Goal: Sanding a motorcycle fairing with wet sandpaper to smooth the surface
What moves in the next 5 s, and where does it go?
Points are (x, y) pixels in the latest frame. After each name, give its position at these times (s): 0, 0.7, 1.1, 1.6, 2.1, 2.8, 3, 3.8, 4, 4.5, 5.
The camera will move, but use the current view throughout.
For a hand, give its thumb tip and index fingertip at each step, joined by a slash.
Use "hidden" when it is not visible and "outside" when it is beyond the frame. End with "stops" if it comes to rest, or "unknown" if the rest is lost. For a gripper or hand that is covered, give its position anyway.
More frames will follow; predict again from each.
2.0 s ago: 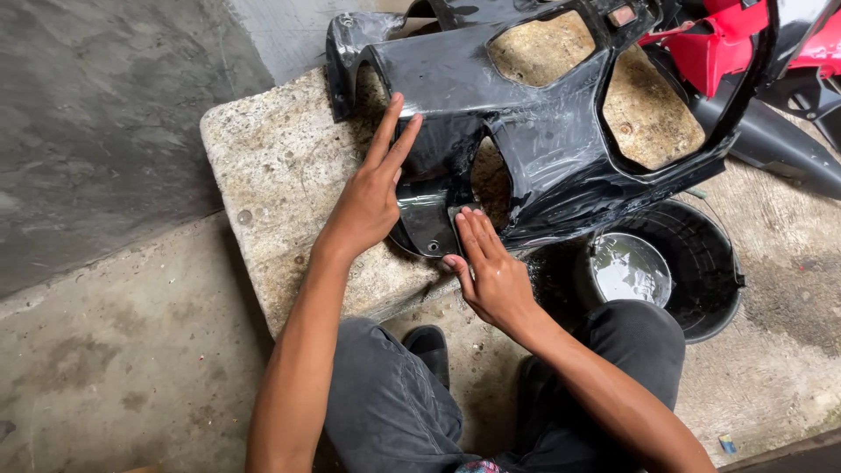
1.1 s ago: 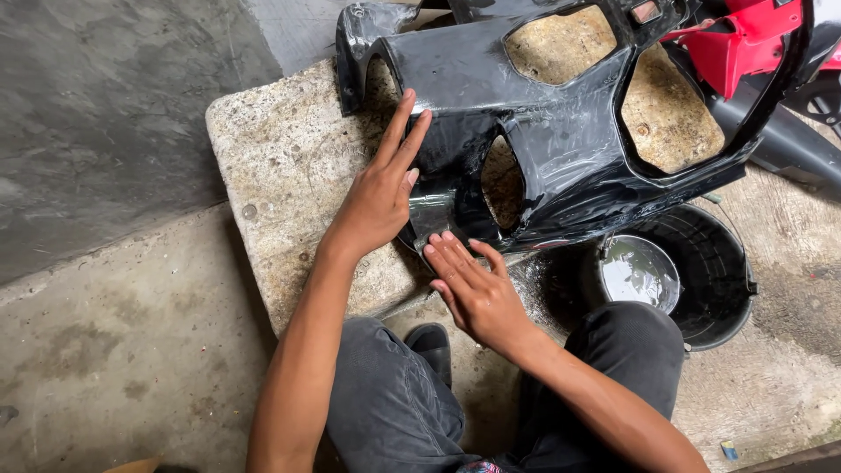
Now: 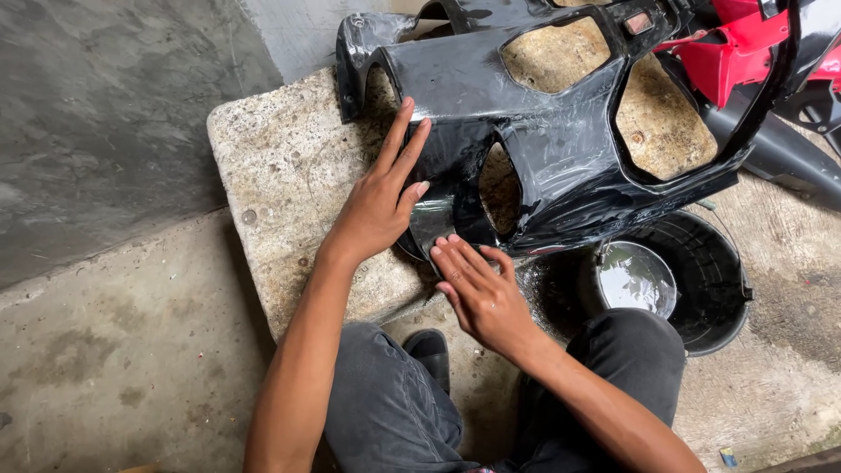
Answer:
small grey sandpaper piece: (444, 251) (467, 226) (446, 255) (448, 256) (454, 248) (454, 248) (464, 220) (454, 250) (465, 234) (461, 246) (462, 248)
right hand: (437, 283)/(432, 247) (465, 250)/(462, 222) (444, 287)/(433, 256) (442, 288)/(434, 256) (447, 280)/(436, 251) (449, 278)/(437, 250) (464, 240)/(459, 216) (447, 283)/(438, 255) (460, 257)/(452, 232) (453, 273)/(444, 247) (452, 274)/(448, 248)

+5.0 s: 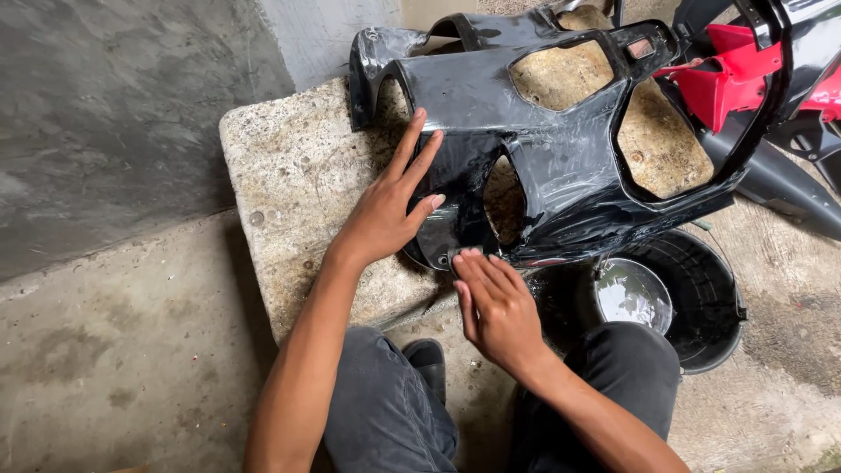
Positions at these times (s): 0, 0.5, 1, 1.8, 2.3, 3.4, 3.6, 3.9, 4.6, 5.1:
small grey sandpaper piece: (467, 256) (468, 259) (473, 249) (468, 240) (466, 252) (468, 258) (466, 233) (469, 233) (469, 255) (468, 231)
right hand: (456, 281)/(453, 256) (457, 284)/(459, 257) (462, 276)/(464, 248) (463, 261)/(462, 238) (458, 273)/(460, 250) (454, 281)/(462, 258) (458, 251)/(464, 232) (457, 253)/(467, 234) (459, 277)/(467, 257) (459, 249)/(468, 229)

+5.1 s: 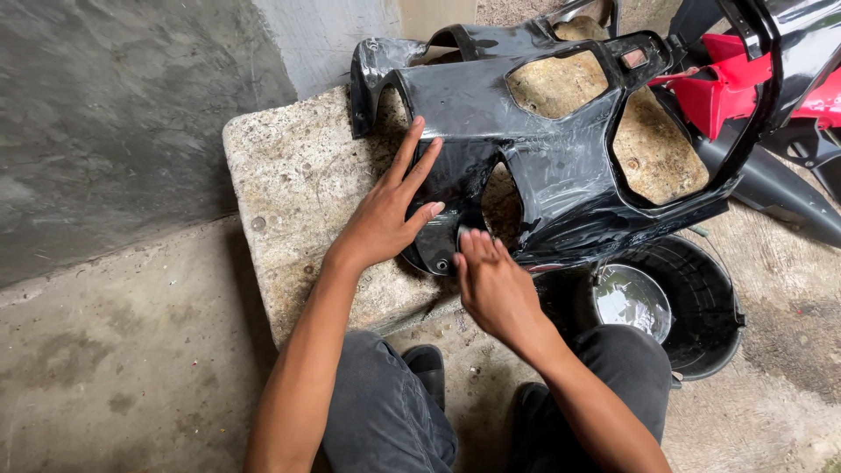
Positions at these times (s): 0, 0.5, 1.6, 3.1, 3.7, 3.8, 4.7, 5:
small grey sandpaper piece: (467, 236) (461, 214) (461, 212) (465, 249) (463, 250) (460, 226) (463, 235) (462, 218)
right hand: (457, 255)/(467, 235) (452, 237)/(460, 214) (451, 231)/(458, 209) (467, 266)/(467, 258) (464, 268)/(466, 257) (456, 249)/(459, 225) (463, 254)/(464, 240) (455, 242)/(459, 217)

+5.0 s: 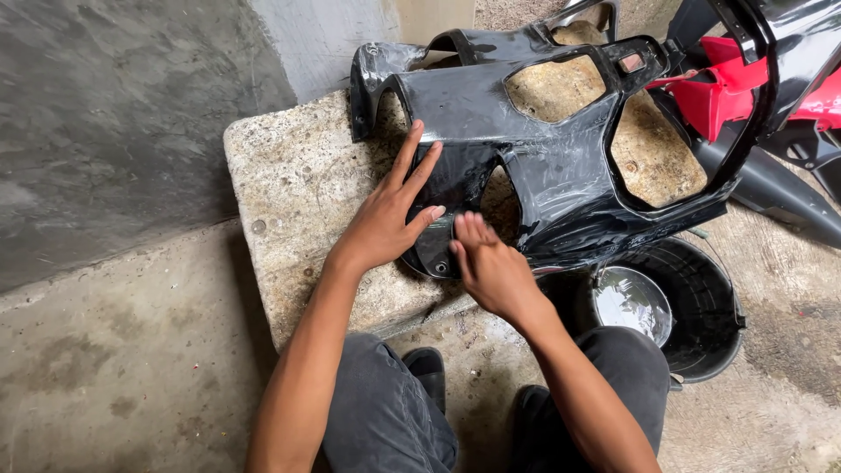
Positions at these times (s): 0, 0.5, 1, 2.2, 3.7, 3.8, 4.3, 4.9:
small grey sandpaper piece: (463, 221) (466, 247) (471, 262) (467, 255) (462, 225) (464, 248) (463, 229) (466, 237)
right hand: (455, 244)/(460, 220) (464, 266)/(468, 253) (468, 285)/(469, 273) (463, 274)/(464, 262) (457, 244)/(463, 223) (465, 266)/(466, 253) (458, 250)/(465, 230) (463, 257)/(466, 242)

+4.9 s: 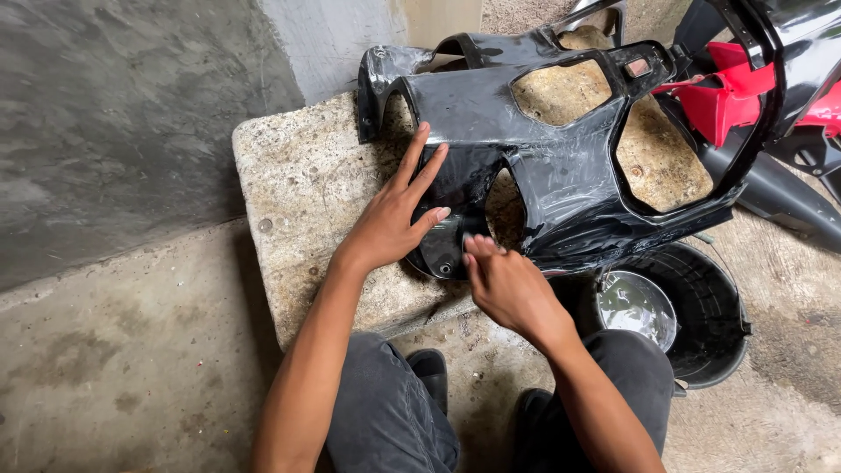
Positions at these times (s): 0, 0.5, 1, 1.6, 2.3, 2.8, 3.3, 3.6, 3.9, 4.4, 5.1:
small grey sandpaper piece: (470, 240) (470, 222) (470, 217) (471, 215) (474, 239) (470, 221) (473, 216) (478, 255) (473, 217) (469, 216) (469, 224)
right hand: (468, 260)/(470, 245) (463, 243)/(469, 222) (463, 240)/(471, 218) (463, 236)/(470, 215) (465, 259)/(475, 238) (462, 241)/(471, 220) (463, 237)/(474, 215) (461, 275)/(477, 256) (462, 239)/(472, 218) (460, 239)/(468, 217) (460, 245)/(467, 224)

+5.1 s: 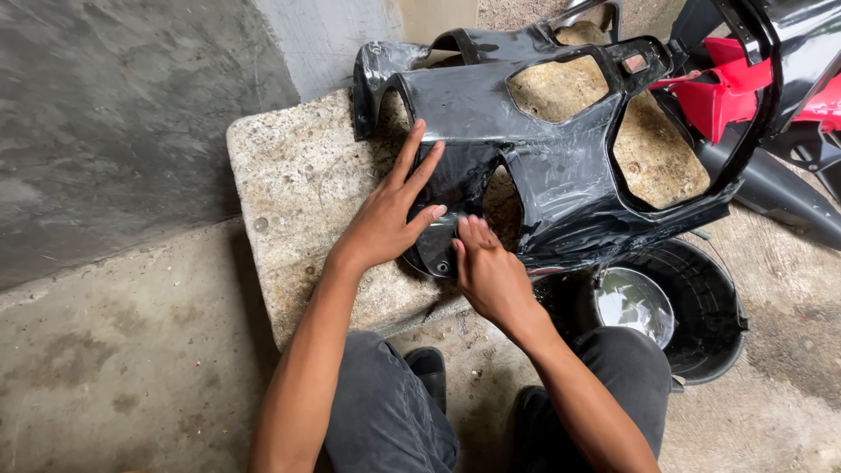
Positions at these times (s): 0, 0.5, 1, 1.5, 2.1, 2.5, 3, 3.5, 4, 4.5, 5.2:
small grey sandpaper piece: (465, 222) (468, 213) (465, 215) (460, 215) (466, 222) (438, 236) (428, 243) (426, 243) (426, 239) (434, 235) (423, 244)
left hand: (444, 204)/(445, 141) (442, 204)/(444, 140) (443, 204)/(444, 139) (442, 205)/(445, 141) (428, 186)/(439, 135) (427, 186)/(436, 136) (431, 188)/(436, 135) (432, 191)/(438, 135) (424, 186)/(437, 136) stops
right hand: (456, 243)/(463, 221) (457, 238)/(466, 214) (455, 239)/(463, 214) (451, 241)/(455, 216) (458, 243)/(467, 220) (436, 257)/(431, 232) (426, 268)/(420, 242) (420, 274)/(413, 244) (423, 266)/(414, 238) (431, 259)/(424, 229) (424, 267)/(416, 241)

